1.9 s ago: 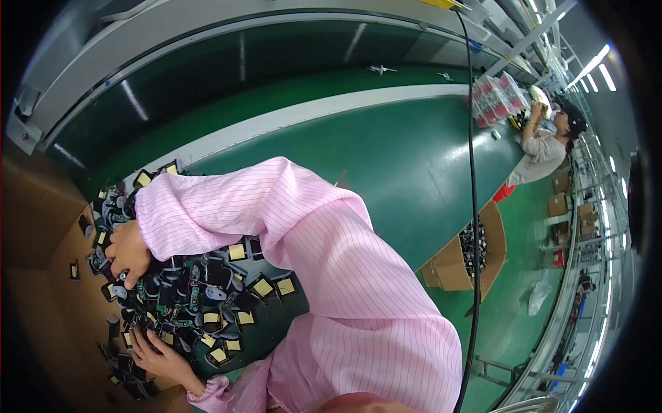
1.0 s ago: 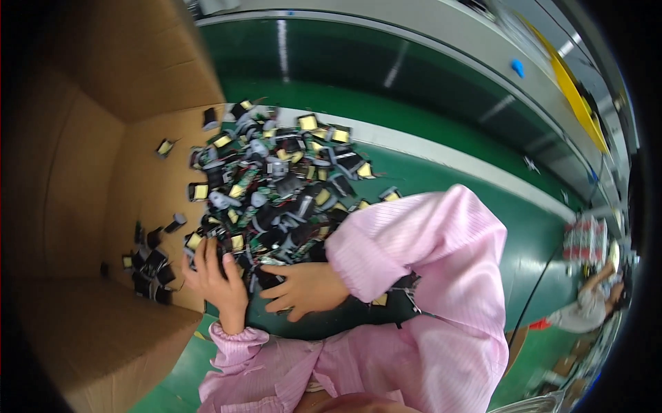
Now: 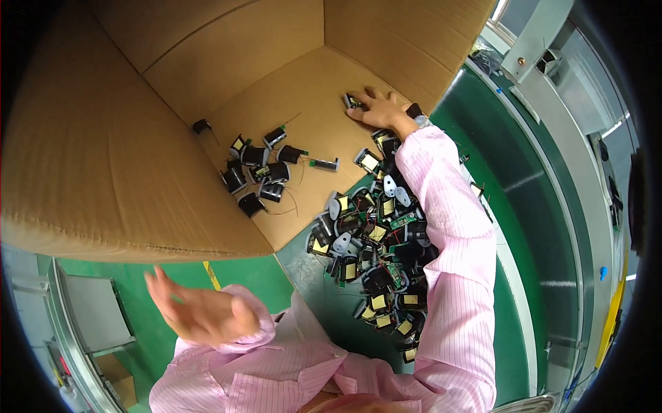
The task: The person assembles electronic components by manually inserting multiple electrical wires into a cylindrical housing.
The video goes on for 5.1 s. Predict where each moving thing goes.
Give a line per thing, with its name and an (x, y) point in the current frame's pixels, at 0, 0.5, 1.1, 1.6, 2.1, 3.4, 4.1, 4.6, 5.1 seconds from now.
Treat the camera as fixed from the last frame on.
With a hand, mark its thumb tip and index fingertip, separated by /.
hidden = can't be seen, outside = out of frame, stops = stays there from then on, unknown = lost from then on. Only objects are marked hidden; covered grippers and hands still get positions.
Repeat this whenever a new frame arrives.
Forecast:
large cardboard box: (243, 93) (233, 103) (235, 102) (245, 99) (244, 96) (240, 98) (246, 93) (252, 89) (244, 99)
pile of black housings: (383, 232) (383, 232) (380, 237) (388, 234) (389, 227) (367, 245) (367, 245) (367, 245) (386, 259)
black housing with grey cap: (201, 127) (201, 127) (201, 127) (201, 127) (201, 127) (201, 127) (206, 123) (315, 158) hidden
black housing with grey cap: (352, 101) (334, 161) hidden hidden hidden hidden hidden hidden hidden
small bunch of black housings: (259, 170) (253, 173) (278, 206) (324, 213) hidden hidden hidden hidden hidden
left hand: (251, 313)/(187, 329) (259, 241)/(227, 226) (262, 237)/(205, 229) (298, 251)/(241, 243) (343, 284)/(329, 255) (233, 236)/(184, 239) (254, 229)/(249, 225) (257, 224)/(214, 207) (266, 224)/(218, 212)
right hand: (347, 110)/(352, 90) (261, 160)/(254, 129) (277, 219)/(269, 208) (329, 223)/(318, 215) (380, 121)/(383, 103) (280, 142)/(287, 132) (224, 138)/(221, 128) (280, 124)/(300, 122) (312, 218)/(307, 199)

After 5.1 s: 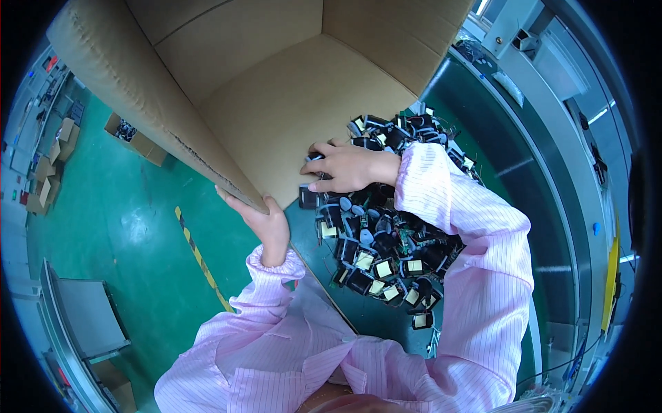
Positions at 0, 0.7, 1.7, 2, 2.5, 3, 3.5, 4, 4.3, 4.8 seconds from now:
large cardboard box: (243, 83) (264, 70) stops
pile of black housings: (388, 217) (398, 219) (403, 205) stops
black housing with grey cap: hidden (420, 317) (420, 317) (420, 317) (420, 317) (420, 315) (417, 323) (439, 318) (435, 321) (463, 319)
white tube with red wires: hidden hidden hidden hidden hidden hidden (432, 341) (460, 354) (477, 348) (486, 354)
left hand: (266, 197)/(219, 185) (284, 241)/(242, 224) (342, 302)/(360, 271) (349, 289)/(372, 265) (368, 294)/(384, 256) (419, 329)/(435, 323) (425, 317)/(436, 316) (447, 318)/(456, 316) (444, 319)/(457, 316) (464, 326)/(477, 336)
right hand: (312, 188)/(306, 172) (324, 195)/(310, 177) (525, 266)/(529, 244) (489, 304)/(494, 284) (432, 334)/(447, 313) (450, 354)/(454, 349) (430, 351)/(434, 349) (454, 356)/(459, 352) (479, 349)/(478, 341) (487, 356)/(489, 348)

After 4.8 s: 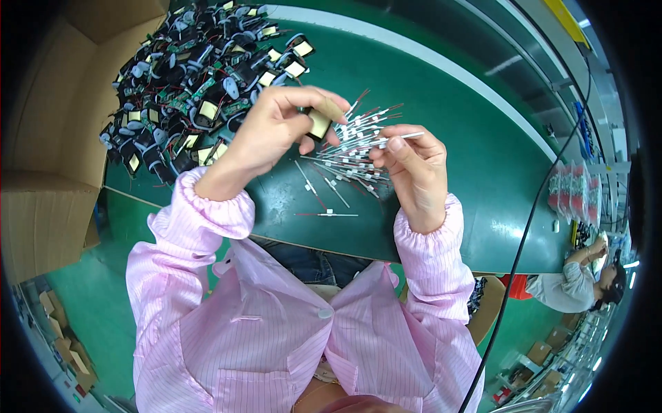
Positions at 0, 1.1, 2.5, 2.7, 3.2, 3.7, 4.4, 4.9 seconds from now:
black housing with grey cap: (319, 123) (328, 140) (328, 148) (328, 143) (351, 139) (358, 150) (363, 146) (369, 146)
white tube with red wires: (391, 139) (377, 133) (396, 114) (394, 109) (416, 95) (416, 94) (414, 87) (422, 96)
left hand: (312, 126)/(340, 123) (342, 160)/(348, 155) (346, 164)/(349, 161) (346, 164)/(347, 160) (356, 157)/(356, 121) (353, 176)/(359, 145) (352, 180)/(360, 148) (354, 181)/(361, 151)
right hand: (395, 140)/(388, 129) (359, 170)/(365, 160) (359, 167)/(365, 153) (362, 164)/(368, 156) (388, 152)/(391, 144) (384, 168)/(393, 157) (380, 176)/(389, 161) (379, 176)/(387, 164)

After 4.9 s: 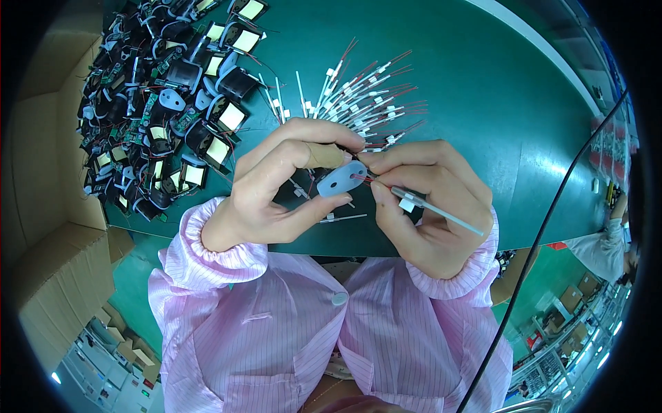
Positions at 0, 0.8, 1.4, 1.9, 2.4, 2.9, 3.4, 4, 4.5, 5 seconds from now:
black housing with grey cap: (339, 178) (341, 177) (331, 163) (340, 158) (348, 156) (347, 146) outside stops
black housing with grey cap: (238, 83) (238, 83) (238, 83) (238, 83) (238, 83) (238, 83) (235, 75) (231, 66) (238, 91) (286, 137)
white tube with red wires: (411, 199) (396, 208) (371, 186) (367, 159) (365, 159) (366, 153) outside outside stops
white tube with red wires: hidden hidden hidden hidden hidden hidden hidden hidden (392, 135) (382, 144)
left hand: (343, 193)/(343, 157) (345, 189)/(344, 157) (340, 176)/(340, 125) (340, 179)/(344, 131) (347, 172)/(345, 138) (347, 165)/(345, 130) (264, 79)/(228, 72) (228, 91)/(241, 51) (257, 129)/(263, 42) (292, 122)/(308, 99)
right hand: (376, 187)/(385, 175) (373, 186)/(383, 175) (379, 195)/(382, 171) (385, 165)/(386, 146) (381, 167)/(381, 160) (385, 157)/(382, 148) outside (362, 153)/(354, 148) (401, 140)/(397, 119) (388, 156)/(390, 129)

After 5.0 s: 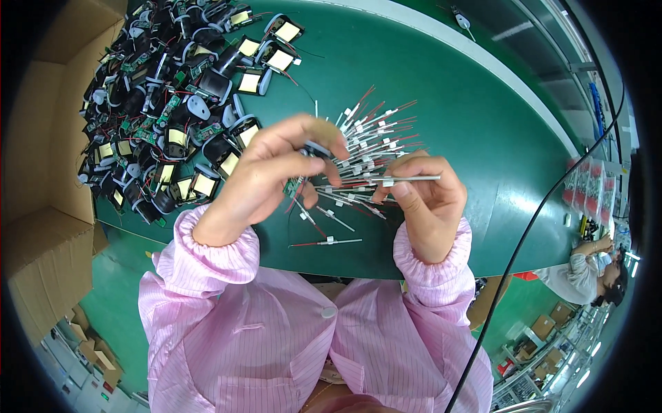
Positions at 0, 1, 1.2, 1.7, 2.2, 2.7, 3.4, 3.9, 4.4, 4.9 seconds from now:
black housing with grey cap: (309, 163) (312, 192) (310, 195) (330, 186) (352, 176) (355, 185) (362, 186) (365, 186) (349, 185) (339, 189)
white tube with red wires: (391, 180) (390, 193) (388, 194) (399, 194) (420, 176) (425, 196) (416, 202) (413, 204) (391, 198) (370, 186)
left hand: (319, 151)/(333, 133) (348, 196)/(350, 192) (348, 199)/(350, 193) (349, 194)/(360, 188) (347, 178)/(366, 160) (355, 204)/(364, 166) (358, 206)/(367, 173) (361, 205)/(367, 176) (353, 198)/(360, 166) (350, 219)/(363, 174)
right hand: (394, 190)/(399, 168) (367, 209)/(371, 181) (366, 207)/(371, 190) (374, 204)/(379, 193) (398, 181)/(392, 174) (391, 200)/(398, 190) (382, 205)/(392, 192) (385, 203)/(394, 192) (384, 208)/(383, 190) (377, 194)/(378, 183)

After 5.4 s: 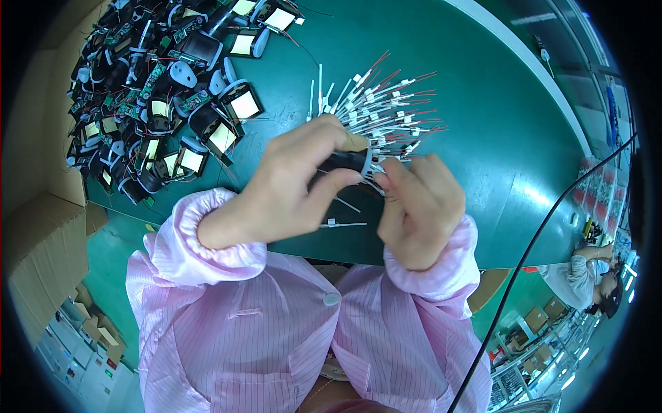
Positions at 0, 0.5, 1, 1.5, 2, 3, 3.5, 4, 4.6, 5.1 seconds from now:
black housing with grey cap: (350, 161) (320, 152) outside outside outside outside outside outside hidden hidden
black housing with grey cap: (243, 104) (243, 104) (254, 102) (186, 76) (297, 102) (319, 124) (348, 162) (352, 169) stops
white tube with red wires: (379, 169) (375, 161) outside outside outside outside outside outside outside hidden
white tube with red wires: hidden hidden hidden hidden (388, 191) (400, 187) (439, 183) (422, 200) (418, 205) (399, 205)
left hand: (349, 179)/(359, 149) (364, 171)/(364, 121) (233, 93)/(238, 71) (192, 66)/(183, 40) (330, 196)/(333, 158) (346, 183)/(347, 172) (346, 172)/(353, 101) (350, 177)/(356, 116) (349, 181)/(365, 104) (350, 180)/(374, 115)
right hand: (378, 185)/(380, 169) (387, 171)/(390, 156) outside (336, 128)/(331, 123) (378, 193)/(381, 176) (361, 190)/(369, 178) (394, 177)/(400, 168) (384, 189)/(398, 180) (385, 191)/(400, 183) (380, 187)/(391, 177)

